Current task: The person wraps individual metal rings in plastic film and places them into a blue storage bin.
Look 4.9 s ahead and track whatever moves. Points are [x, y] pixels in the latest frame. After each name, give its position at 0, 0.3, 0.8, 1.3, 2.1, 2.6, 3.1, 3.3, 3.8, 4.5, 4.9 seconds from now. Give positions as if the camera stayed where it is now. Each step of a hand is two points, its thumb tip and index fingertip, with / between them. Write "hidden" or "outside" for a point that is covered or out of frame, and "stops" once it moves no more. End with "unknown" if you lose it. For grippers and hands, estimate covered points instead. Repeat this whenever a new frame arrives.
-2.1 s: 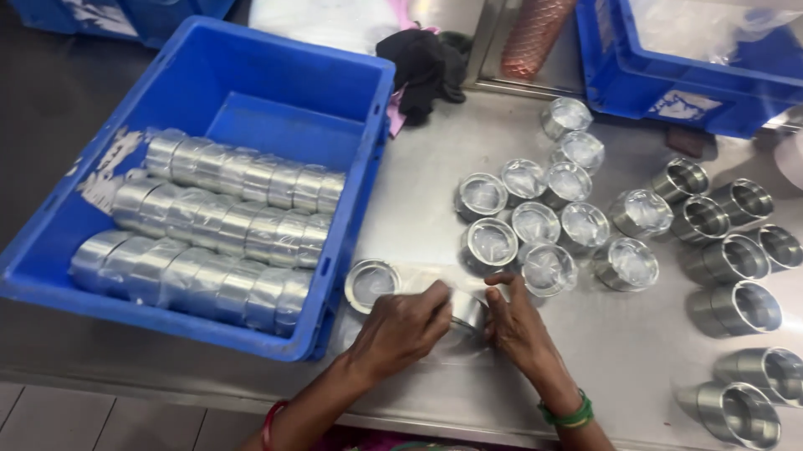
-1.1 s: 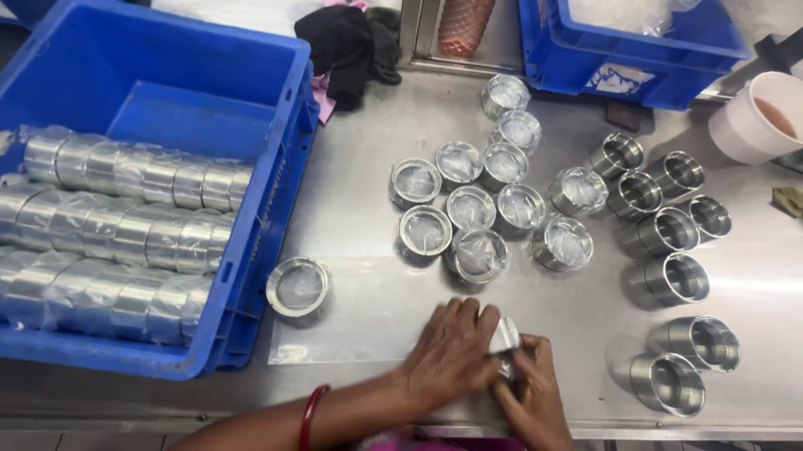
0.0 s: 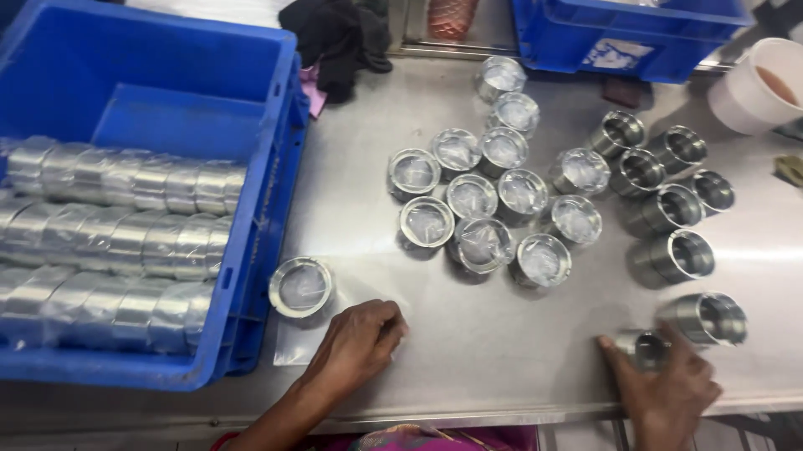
plastic-wrapped metal ring: [542, 262] [542, 262] [542, 262] [542, 262] [542, 262] [549, 228] [511, 287] [507, 301] [476, 333] [227, 58] [250, 101]
shiny metal ring: [644, 351] [451, 328] [349, 288] [432, 326] [547, 318] [539, 252] [501, 290] [496, 306] [453, 333] [204, 59] [230, 104]
clear plastic bag: [345, 313] [314, 311] [354, 319] [468, 331] [544, 326] hidden hidden hidden hidden hidden hidden
plastic-wrapped metal ring: [482, 247] [482, 247] [482, 247] [482, 247] [498, 247] [481, 301] [459, 314] [451, 319] [429, 333] [188, 61] [212, 113]
plastic-wrapped metal ring: [425, 224] [425, 224] [425, 224] [425, 224] [425, 224] [425, 224] [439, 216] [436, 250] [403, 336] [152, 63] [186, 120]
left hand: [404, 326]/[390, 328] [403, 323]/[386, 313] [427, 298]/[406, 300] [425, 355]/[425, 295] [506, 272]/[522, 207] [483, 326]/[484, 255] [452, 244]/[457, 180] [443, 272]/[445, 216] [425, 369]/[438, 278] [182, 106]/[192, 16] [228, 133]/[248, 82]
right hand: [601, 345]/[662, 329] [443, 335]/[475, 277] [438, 304]/[448, 271] [476, 333]/[478, 308] [552, 277]/[569, 261] [533, 218]/[550, 197] [497, 320]/[497, 258] [497, 329]/[496, 265] [460, 368]/[455, 275] [237, 109]/[210, 4] [256, 140]/[260, 87]

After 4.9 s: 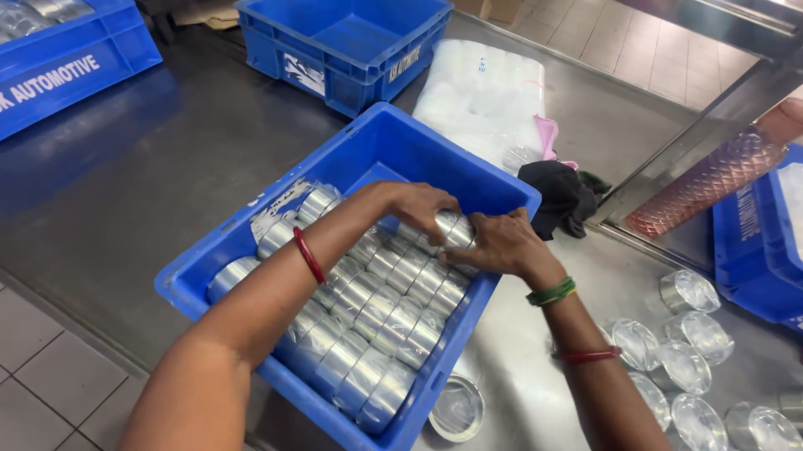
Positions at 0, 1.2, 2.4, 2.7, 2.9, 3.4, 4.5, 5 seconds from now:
plastic-wrapped metal ring: [455, 408] [454, 425] [582, 443] outside outside [409, 169] hidden [351, 182]
plastic-wrapped metal ring: [589, 369] [589, 369] outside outside outside [423, 176] hidden [372, 197]
plastic-wrapped metal ring: [631, 345] hidden outside outside outside [453, 187] hidden hidden
plastic-wrapped metal ring: [649, 401] [637, 413] outside outside outside [436, 181] hidden hidden
left hand: [430, 246]/[456, 212] outside/[451, 392] outside/[594, 418] outside outside [394, 157]/[440, 127] [394, 192]/[399, 180] [488, 235]/[489, 231]
right hand: [448, 261]/[470, 223] [598, 416]/[606, 382] outside outside outside [415, 219]/[451, 141] [400, 245]/[424, 204] [649, 447]/[698, 417]

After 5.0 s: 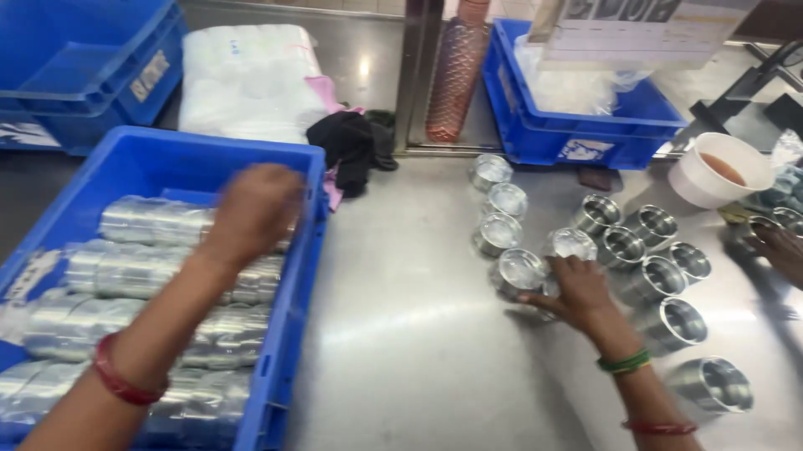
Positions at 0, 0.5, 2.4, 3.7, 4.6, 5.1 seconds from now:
plastic-wrapped metal ring: [518, 272] [505, 264] [264, 188] [269, 199] stops
plastic-wrapped metal ring: [552, 296] [560, 304] [279, 181] [286, 187] stops
plastic-wrapped metal ring: [498, 233] [498, 233] [498, 233] [503, 228] [419, 234] [207, 172]
plastic-wrapped metal ring: [570, 248] [570, 248] [570, 248] [545, 298] [438, 224] [226, 167]
left hand: [299, 199]/[298, 195] [518, 291]/[537, 277] [305, 198]/[260, 189] [498, 243]/[523, 235] [455, 258]/[421, 223] [256, 175]/[194, 166]
right hand: [521, 297]/[543, 254] [538, 310]/[558, 293] [510, 282]/[514, 272] [519, 301]/[548, 283] [537, 285]/[514, 268] [520, 289]/[509, 282]

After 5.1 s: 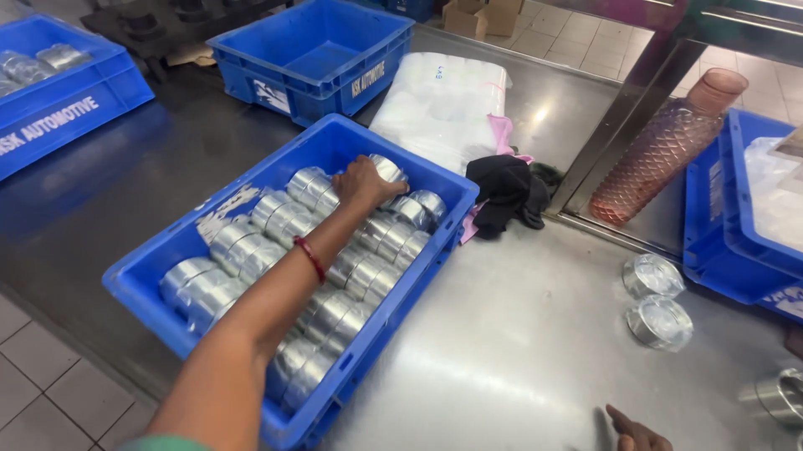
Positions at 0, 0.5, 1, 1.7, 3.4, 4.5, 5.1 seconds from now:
plastic-wrapped metal ring: [373, 170] [375, 183] [374, 188] [374, 188] [376, 196] stops
plastic-wrapped metal ring: [388, 172] [390, 185] [393, 181] [393, 181] [390, 196] stops
plastic-wrapped metal ring: [659, 322] [659, 322] [659, 322] [659, 322] [659, 322] [628, 314] outside
plastic-wrapped metal ring: [652, 277] [652, 277] [652, 277] [652, 277] [652, 277] [633, 292] outside
left hand: [407, 187]/[364, 162] [397, 191]/[367, 184] [407, 207]/[410, 204] [428, 210]/[431, 204] [411, 207]/[371, 185] [480, 270]/[485, 258] outside/[586, 442]
right hand: [624, 421]/[611, 405] [608, 423]/[602, 411] [610, 414]/[608, 407] [603, 422]/[602, 422] [595, 426]/[607, 419] [610, 314]/[634, 272] outside/[535, 382]

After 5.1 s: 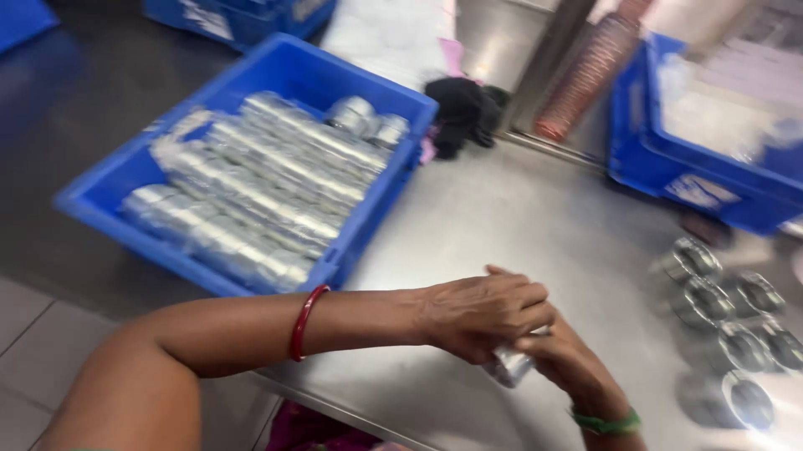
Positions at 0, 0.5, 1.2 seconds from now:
plastic-wrapped metal ring: [509, 365] [413, 236] [320, 111]
plastic-wrapped metal ring: [527, 345] [426, 219] [331, 102]
left hand: [502, 358]/[536, 319] [359, 88]/[365, 72] [340, 129]/[335, 95]
right hand: [515, 341]/[495, 285] [547, 286]/[528, 274] [450, 231]/[458, 208]

